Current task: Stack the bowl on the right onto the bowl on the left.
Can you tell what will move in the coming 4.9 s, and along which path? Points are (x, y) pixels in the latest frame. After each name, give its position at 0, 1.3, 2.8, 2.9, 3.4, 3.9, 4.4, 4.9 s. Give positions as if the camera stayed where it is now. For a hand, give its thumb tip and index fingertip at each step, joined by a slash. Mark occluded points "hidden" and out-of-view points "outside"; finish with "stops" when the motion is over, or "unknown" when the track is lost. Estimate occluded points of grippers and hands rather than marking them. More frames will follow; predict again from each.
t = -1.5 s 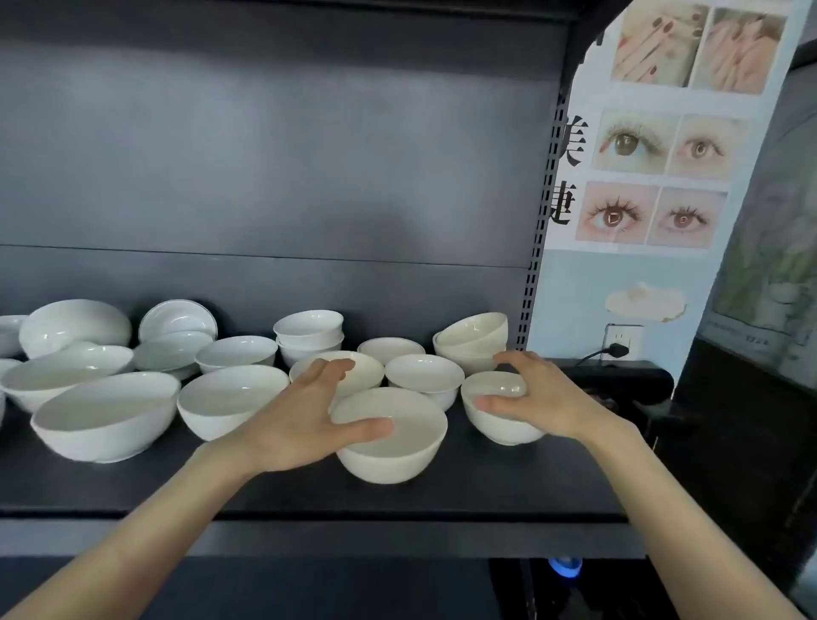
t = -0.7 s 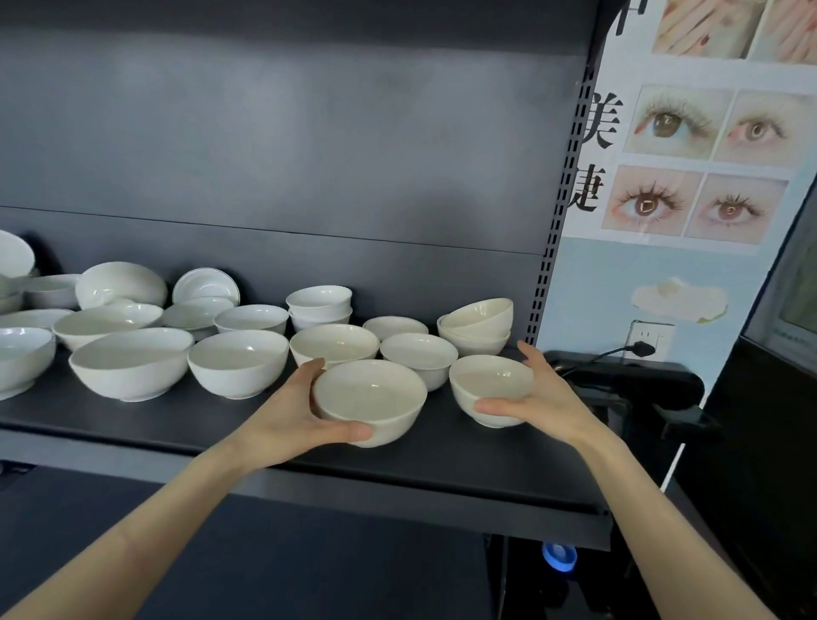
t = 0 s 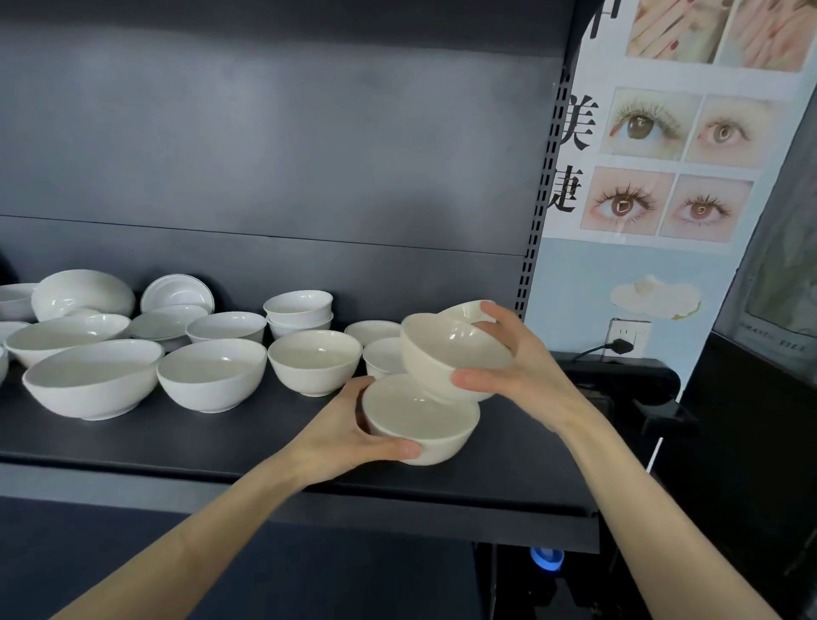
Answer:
cream ceramic bowl: (420, 423) (447, 442) (448, 286) (452, 285) (458, 307) (457, 315) (455, 318) (456, 322)
cream ceramic bowl: (454, 357) (449, 399) (449, 249) (453, 250) (459, 277) (458, 286) (458, 292) (458, 296)
left hand: (413, 452)/(396, 390) (424, 457)/(421, 393) (431, 293)/(429, 264) (435, 292)/(432, 266) (450, 316)/(440, 291) (447, 328)/(444, 300) (442, 334)/(443, 303) (441, 330)/(441, 309)
right hand: (450, 382)/(474, 299) (467, 453)/(476, 373) (467, 274)/(477, 247) (471, 273)/(478, 247) (475, 297)/(478, 270) (474, 307)/(478, 279) (473, 315)/(475, 291) (474, 315)/(476, 293)

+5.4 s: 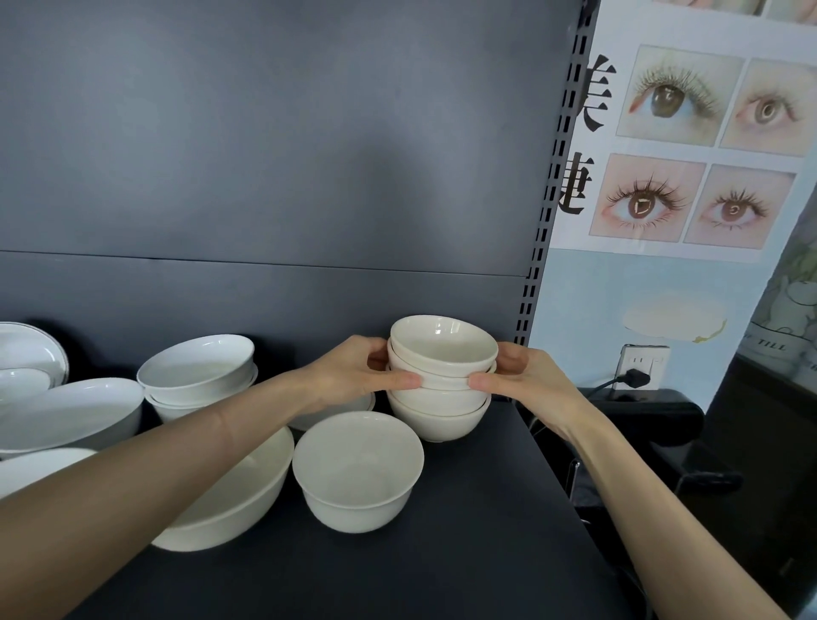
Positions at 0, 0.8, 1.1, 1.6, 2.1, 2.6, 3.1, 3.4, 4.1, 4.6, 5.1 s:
off-white ceramic bowl: (32, 469) (32, 469) (32, 469) (32, 469) (32, 469) (32, 469) (32, 469) (32, 469) (39, 527) (163, 524) (168, 533)
cream ceramic bowl: (231, 496) (231, 496) (231, 496) (231, 496) (231, 496) (231, 496) (231, 496) (231, 496) (207, 446) (158, 425) (121, 485)
left hand: (417, 381)/(415, 361) (413, 391)/(414, 362) (412, 394)/(412, 359) (413, 394)/(411, 364) (401, 383)/(388, 374) (238, 407)/(259, 355) outside outside outside (38, 603)/(51, 534) outside/(89, 478)
right hand: (466, 381)/(465, 349) (470, 379)/(467, 348) (470, 381)/(468, 345) (470, 377)/(469, 348) (472, 380)/(478, 359) (355, 393)/(376, 331) (157, 538)/(225, 437) (155, 560)/(208, 473) (165, 508)/(172, 486) (102, 500)/(126, 494) (68, 562)/(99, 534)

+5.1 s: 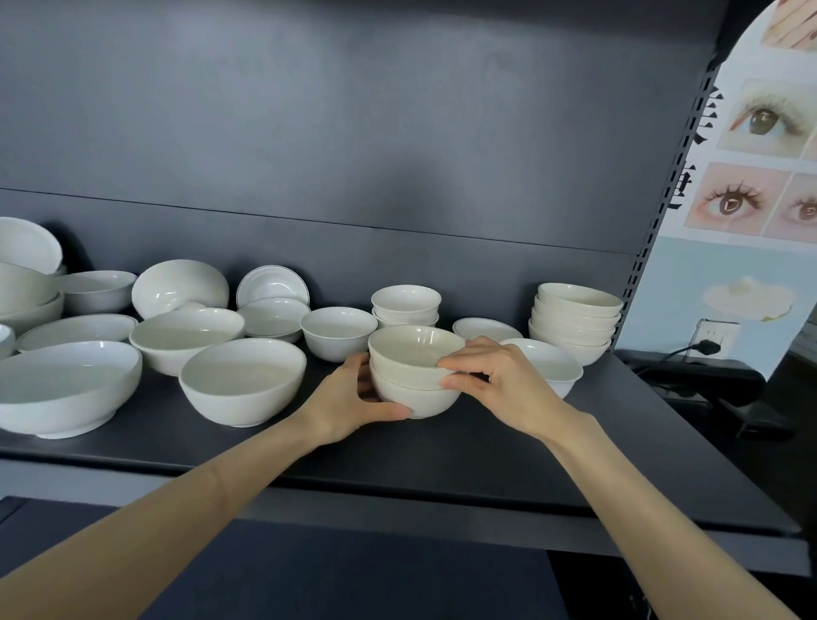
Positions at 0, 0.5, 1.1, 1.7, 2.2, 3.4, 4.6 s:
off-white ceramic bowl: (415, 398) (419, 396) (447, 339) (584, 274) (585, 294) (585, 301) (584, 294)
cream ceramic bowl: (416, 355) (420, 354) (451, 295) (590, 238) (591, 265) (593, 275) (589, 272)
left hand: (407, 416)/(387, 354) (403, 413)/(395, 361) (435, 351)/(423, 305) (578, 284)/(560, 252) (584, 298)/(565, 277) (580, 315)/(554, 297) (454, 347)/(448, 304)
right hand: (441, 374)/(435, 370) (442, 397)/(445, 338) (481, 338)/(490, 289) (621, 270)/(627, 231) (618, 294)/(620, 261) (613, 301)/(613, 274) (518, 371)/(528, 340)

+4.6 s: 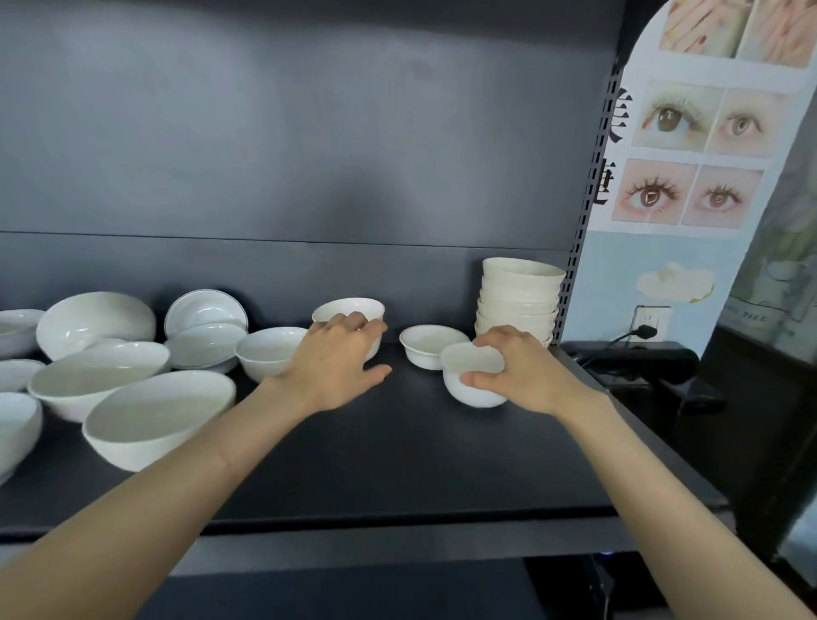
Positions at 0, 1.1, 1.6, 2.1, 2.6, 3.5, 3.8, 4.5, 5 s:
small white flared bowl: (474, 373) (467, 369) (439, 355) (409, 348) (373, 365) (375, 365) (403, 366) (530, 357) (538, 356)
small white flared bowl: (271, 352) (271, 352) (311, 372) (374, 396) (378, 411) (378, 410) (406, 411) (523, 400) (522, 401)
left hand: (392, 359)/(385, 316) (332, 375)/(310, 338) (316, 388)/(324, 381) (369, 432)/(348, 355) (369, 425)/(355, 378) (364, 426)/(361, 380) (390, 424)/(387, 384) (498, 405)/(491, 378) (486, 395)/(482, 377)
right hand: (459, 377)/(469, 345) (447, 384)/(474, 332) (421, 366)/(449, 308) (396, 367)/(417, 299) (365, 390)/(371, 316) (384, 392)/(387, 352) (406, 393)/(405, 341) (528, 382)/(532, 322) (522, 366)/(520, 324)

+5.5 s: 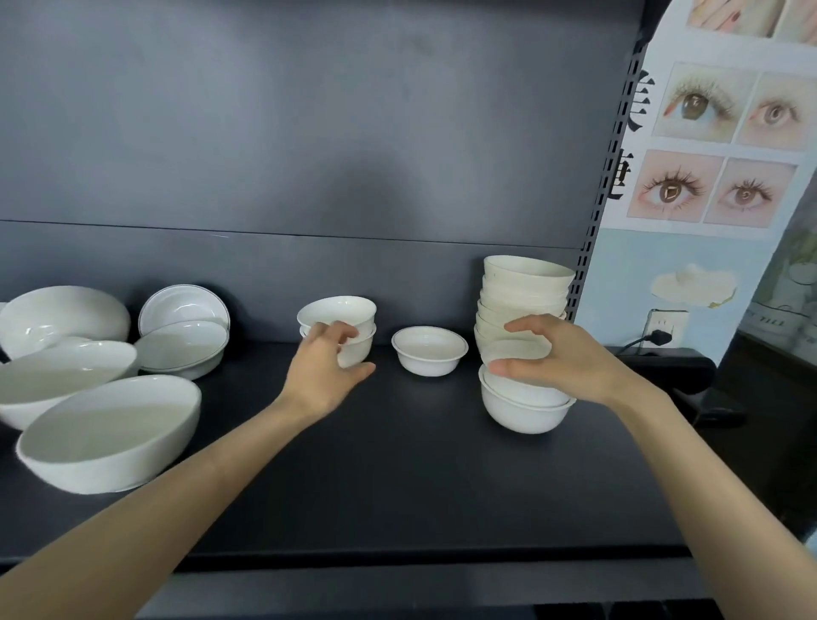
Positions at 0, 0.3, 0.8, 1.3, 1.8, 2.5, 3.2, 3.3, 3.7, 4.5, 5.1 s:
small white flared bowl: (523, 366) (523, 366) (523, 366) (523, 366) (523, 366) (523, 366) (523, 366) (523, 366) (523, 366) (514, 394) (361, 370)
small white flared bowl: (526, 413) (526, 413) (526, 413) (526, 413) (526, 413) (526, 413) (526, 413) (526, 413) (526, 413) (505, 423) (366, 397)
nested pair of small white bowls: (337, 327) (335, 326) (338, 331) (382, 373) (389, 373) (536, 334) (536, 349) (536, 350) (537, 348) (515, 348) (366, 327)
left hand: (372, 363)/(355, 331) (368, 350)/(300, 317) (370, 346)/(304, 312) (392, 414)/(387, 359) (395, 424)/(389, 359) (538, 374)/(520, 321) (535, 404)/(516, 341) (533, 397)/(517, 339) (538, 389)/(516, 340) (503, 416)/(491, 364) (358, 392)/(361, 345)
right hand: (490, 362)/(499, 320) (488, 383)/(505, 333) (494, 392)/(517, 332) (464, 373)/(487, 310) (413, 379)/(414, 350) (564, 339)/(574, 301) (562, 359)/(570, 321) (562, 356)/(571, 322) (561, 362)/(565, 336) (527, 384)/(531, 338) (379, 355)/(390, 314)

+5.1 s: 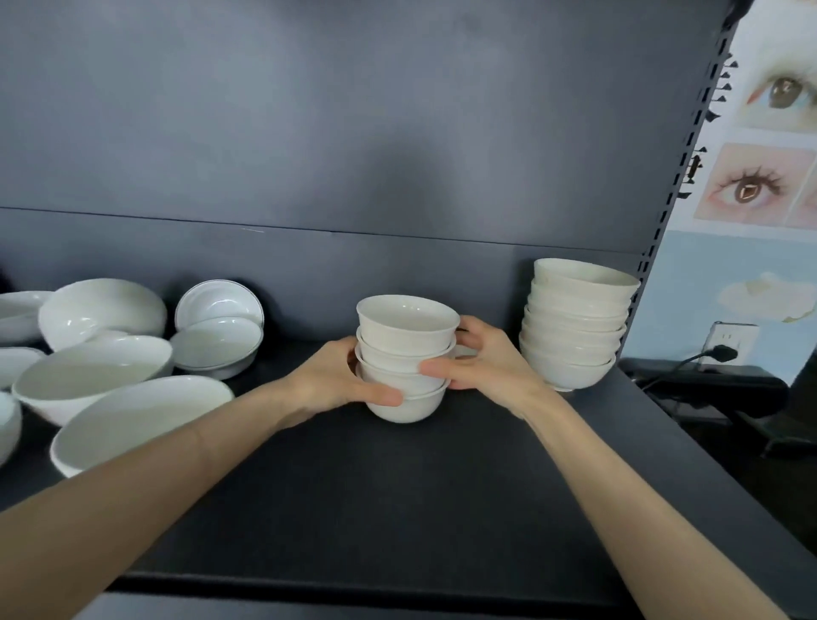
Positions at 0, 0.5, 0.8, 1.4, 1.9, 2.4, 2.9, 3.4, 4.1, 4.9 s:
small white flared bowl: (403, 384) (380, 360) (373, 345) (370, 337) stops
small white flared bowl: (403, 408) (384, 385) (377, 368) (364, 361) stops
nested pair of small white bowls: (407, 334) (385, 316) (379, 304) stops
large off-white bowl: (134, 417) (134, 417) (134, 417) (134, 417) (134, 417) (134, 417) (124, 440) (142, 437) (252, 407) (211, 389)
left hand: (398, 404)/(401, 354) (378, 379)/(365, 354) (366, 357)/(340, 354) (346, 355)/(330, 350) (166, 372)/(167, 320) outside outside outside (88, 395)/(110, 379) (86, 318)/(64, 284)
right hand: (421, 366)/(433, 320) (400, 347)/(407, 310) (394, 337)/(403, 302) (397, 351)/(407, 328) (279, 383)/(296, 334) (73, 511)/(150, 396) (58, 498)/(166, 388) (68, 488)/(207, 365) (200, 452)/(300, 338) (160, 441)/(258, 317)

